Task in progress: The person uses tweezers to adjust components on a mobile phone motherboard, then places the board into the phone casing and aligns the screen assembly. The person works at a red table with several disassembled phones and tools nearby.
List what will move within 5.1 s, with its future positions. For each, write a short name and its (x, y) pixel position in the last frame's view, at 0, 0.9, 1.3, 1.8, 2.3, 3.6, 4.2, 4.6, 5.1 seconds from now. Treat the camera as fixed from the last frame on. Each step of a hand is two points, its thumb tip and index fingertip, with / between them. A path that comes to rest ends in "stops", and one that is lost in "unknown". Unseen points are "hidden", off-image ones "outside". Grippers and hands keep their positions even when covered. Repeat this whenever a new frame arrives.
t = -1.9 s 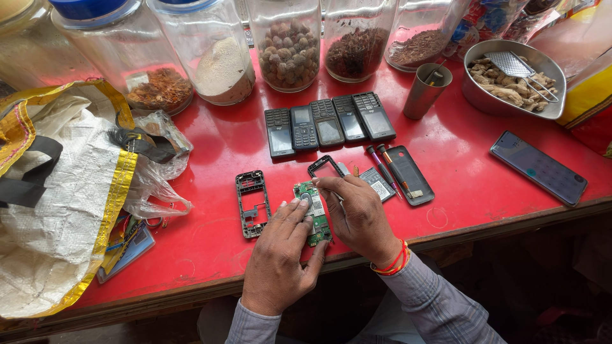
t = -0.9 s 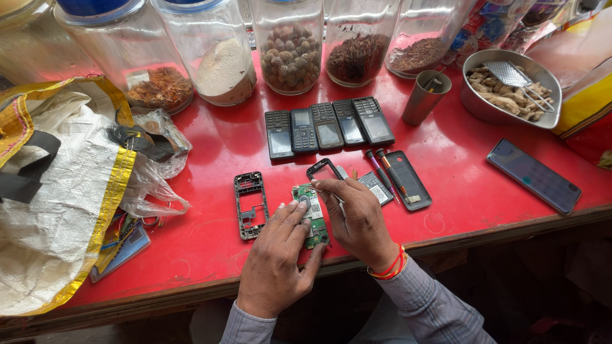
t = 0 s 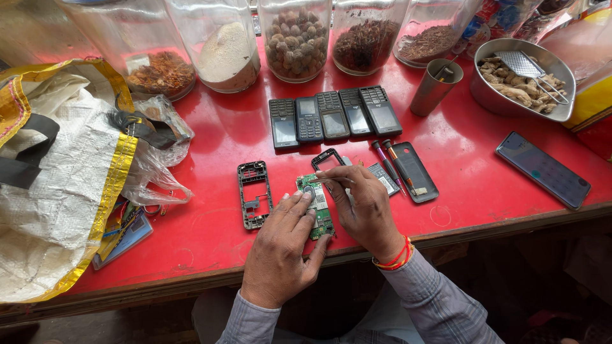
metal tweezers: (345, 193) (337, 182) (339, 184) (342, 188) (344, 190) (386, 181) (392, 181) (425, 183) (435, 180)
green phone motherboard: (316, 204) (316, 204) (316, 204) (316, 204) (316, 204) (316, 204) (294, 197) (278, 194) (271, 206)
black phone front casing with keypad: (329, 161) (329, 161) (329, 161) (329, 161) (329, 161) (329, 161) (317, 181) (302, 182) (295, 186)
left hand: (328, 238)/(314, 211) (326, 235)/(312, 208) (325, 235)/(311, 208) (325, 235)/(311, 208) (324, 232)/(310, 207) (270, 204)/(244, 188) (335, 241)/(324, 199) (333, 227)/(315, 196) (390, 201)/(374, 173)
right hand: (327, 181)/(326, 172) (322, 178)/(320, 168) (323, 177)/(319, 167) (324, 176)/(321, 167) (326, 174)/(322, 164) (387, 178)/(384, 175) (394, 181)/(393, 175) (427, 181)/(422, 177) (441, 180)/(434, 176)

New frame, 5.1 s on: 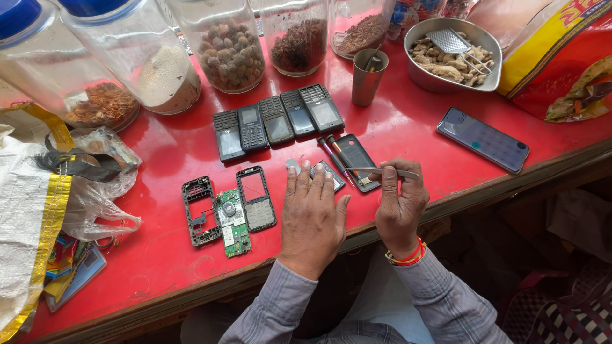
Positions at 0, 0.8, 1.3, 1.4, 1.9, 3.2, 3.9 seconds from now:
metal tweezers: (382, 171) (372, 174) (365, 168) (389, 139) (372, 56) (364, 54) (364, 54)
orange and black screwdriver: (342, 158) (342, 158) (342, 158) (342, 158) (342, 158) (315, 171) (316, 174)
left hand: (347, 198)/(328, 172) (331, 218)/(310, 190) (329, 216)/(310, 191) (329, 216)/(310, 191) (328, 215)/(310, 191) (321, 214)/(308, 195) (204, 228)/(178, 213)
right hand: (390, 169)/(384, 167) (379, 170)/(376, 167) (371, 164)/(369, 160) (385, 135)/(386, 135) (378, 55)/(381, 48) (318, 178)/(322, 167) (324, 179)/(326, 171)

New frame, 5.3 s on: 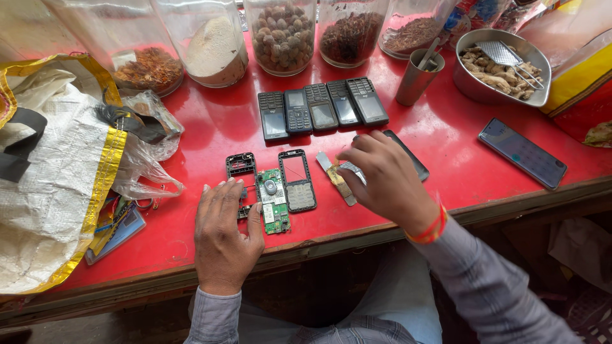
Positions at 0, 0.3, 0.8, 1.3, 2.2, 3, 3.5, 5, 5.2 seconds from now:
black keypad phone without back cover: (273, 116) (273, 116) (273, 116) (275, 114) (374, 132) (366, 143) (275, 120) (407, 199) (405, 203)
right hand: (343, 172)/(344, 162) (304, 138)/(302, 115) (310, 132)/(306, 116) (289, 143)/(269, 82) (438, 129)/(336, 101) (430, 137)/(318, 116) (284, 155)/(266, 80) (499, 192)/(341, 162) (498, 196)/(339, 166)

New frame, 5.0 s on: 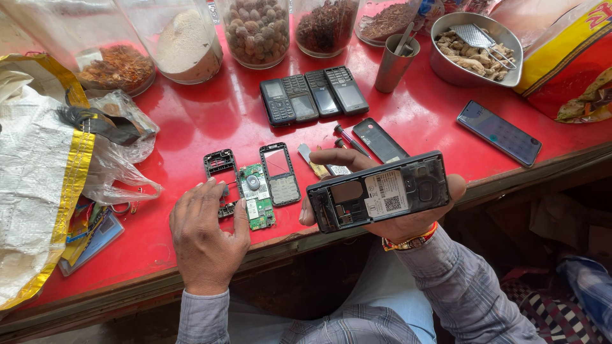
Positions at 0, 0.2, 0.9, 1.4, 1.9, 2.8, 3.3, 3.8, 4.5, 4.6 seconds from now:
green phone motherboard: (255, 197) (255, 197) (255, 197) (255, 197) (255, 197) (257, 197) (261, 184) (254, 187) (260, 187) (260, 187)
black keypad phone without back cover: (379, 192) (377, 197) (256, 136) (248, 115) stops
left hand: (241, 205)/(220, 186) (241, 205)/(220, 186) (241, 205)/(222, 184) (243, 205)/(223, 186) (243, 204)/(223, 188) (212, 211)/(190, 173) (232, 205)/(211, 184) (253, 201)/(236, 176) (261, 209)/(243, 179) (262, 209)/(243, 179)
right hand: (466, 180)/(315, 158) (466, 184)/(312, 162) (261, 176)/(250, 99) (289, 117)/(287, 73) (349, 173)/(349, 160) (279, 233)/(242, 158) (270, 224)/(252, 131) (260, 191)/(259, 133) (269, 169)/(263, 139) (270, 166)/(264, 141)

